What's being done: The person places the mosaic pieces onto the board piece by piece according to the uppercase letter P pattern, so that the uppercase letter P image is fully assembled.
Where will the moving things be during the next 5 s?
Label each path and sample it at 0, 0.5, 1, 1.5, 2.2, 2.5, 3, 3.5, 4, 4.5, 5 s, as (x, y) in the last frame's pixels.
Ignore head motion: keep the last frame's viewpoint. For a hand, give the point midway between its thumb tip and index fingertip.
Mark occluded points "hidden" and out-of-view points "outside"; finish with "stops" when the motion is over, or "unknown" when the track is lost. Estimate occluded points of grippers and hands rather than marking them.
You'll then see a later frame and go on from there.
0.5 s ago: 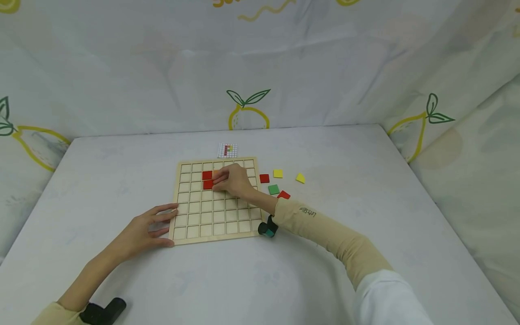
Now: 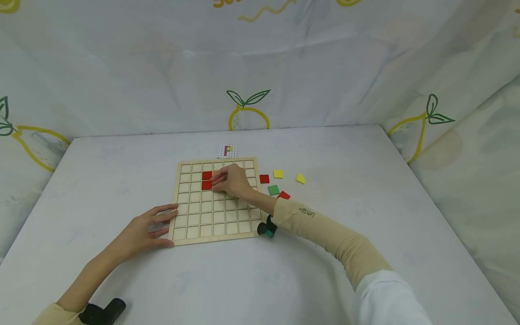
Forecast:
red square tile: (279, 214) (279, 214) (279, 214) (279, 214) (280, 222) (280, 228) (280, 224) (281, 215) (280, 208) (266, 200) (249, 194)
right hand: (216, 186) (236, 176) (273, 176) (279, 201) (274, 215) (280, 221) (287, 227) (289, 216) (288, 209) (275, 201) (258, 195)

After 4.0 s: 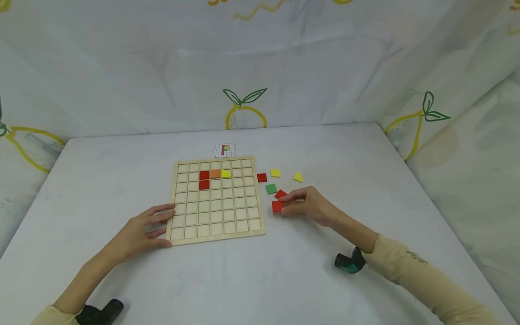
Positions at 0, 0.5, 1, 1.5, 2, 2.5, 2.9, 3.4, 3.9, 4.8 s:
red square tile: (278, 207) (264, 199) (246, 194) (233, 189) (219, 192) (212, 194) (210, 194) (208, 195) (206, 195) (203, 195)
right hand: (285, 207) (273, 200) (255, 194) (241, 190) (226, 192) (219, 194) (217, 195) stops

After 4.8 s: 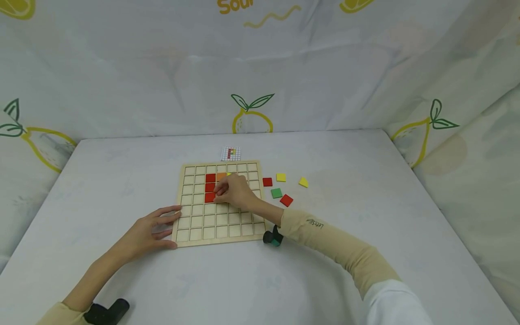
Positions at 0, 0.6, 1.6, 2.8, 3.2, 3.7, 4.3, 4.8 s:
red square tile: (287, 200) (287, 200) (287, 200) (287, 202) (290, 202) (288, 201) (267, 202) (248, 204)
right hand: (220, 199) (222, 196) (291, 187) (295, 205) (299, 202) (297, 201) (276, 201) (257, 203)

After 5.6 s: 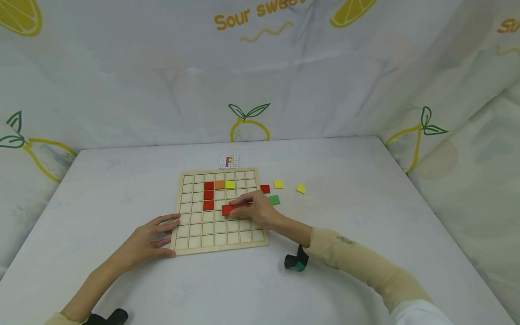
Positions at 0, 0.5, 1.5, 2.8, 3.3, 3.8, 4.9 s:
red square tile: (227, 209) (218, 213) (211, 215) stops
right hand: (235, 211) (225, 214) (219, 215) (219, 215) (219, 215) (247, 198) (274, 187)

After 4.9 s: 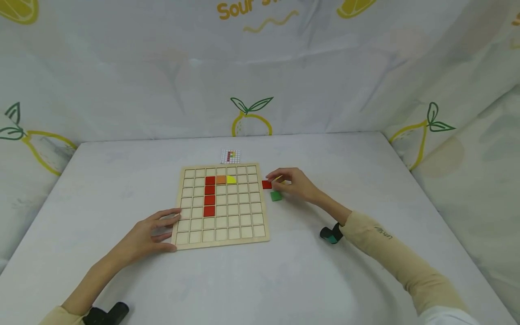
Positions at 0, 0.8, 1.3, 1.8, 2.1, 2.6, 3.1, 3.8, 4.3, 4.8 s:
red square tile: (266, 184) (267, 184) (267, 184) (267, 184) (267, 183) (268, 191) (268, 192) (268, 193) (272, 190) (280, 185)
green square tile: (276, 196) (273, 211) stops
right hand: (276, 183) (274, 182) (273, 183) (273, 186) (268, 181) (268, 187) (282, 194) (277, 194) (279, 192) (287, 187)

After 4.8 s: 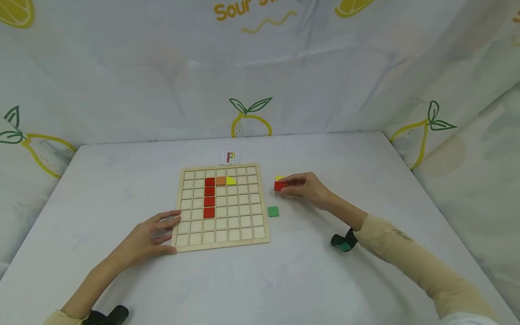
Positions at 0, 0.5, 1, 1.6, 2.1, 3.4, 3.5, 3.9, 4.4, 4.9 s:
red square tile: (279, 186) (283, 191) (272, 204) (254, 210) (238, 209) (214, 226) (212, 226) stops
right hand: (287, 188) (291, 193) (280, 206) (261, 211) (246, 211) (221, 229) stops

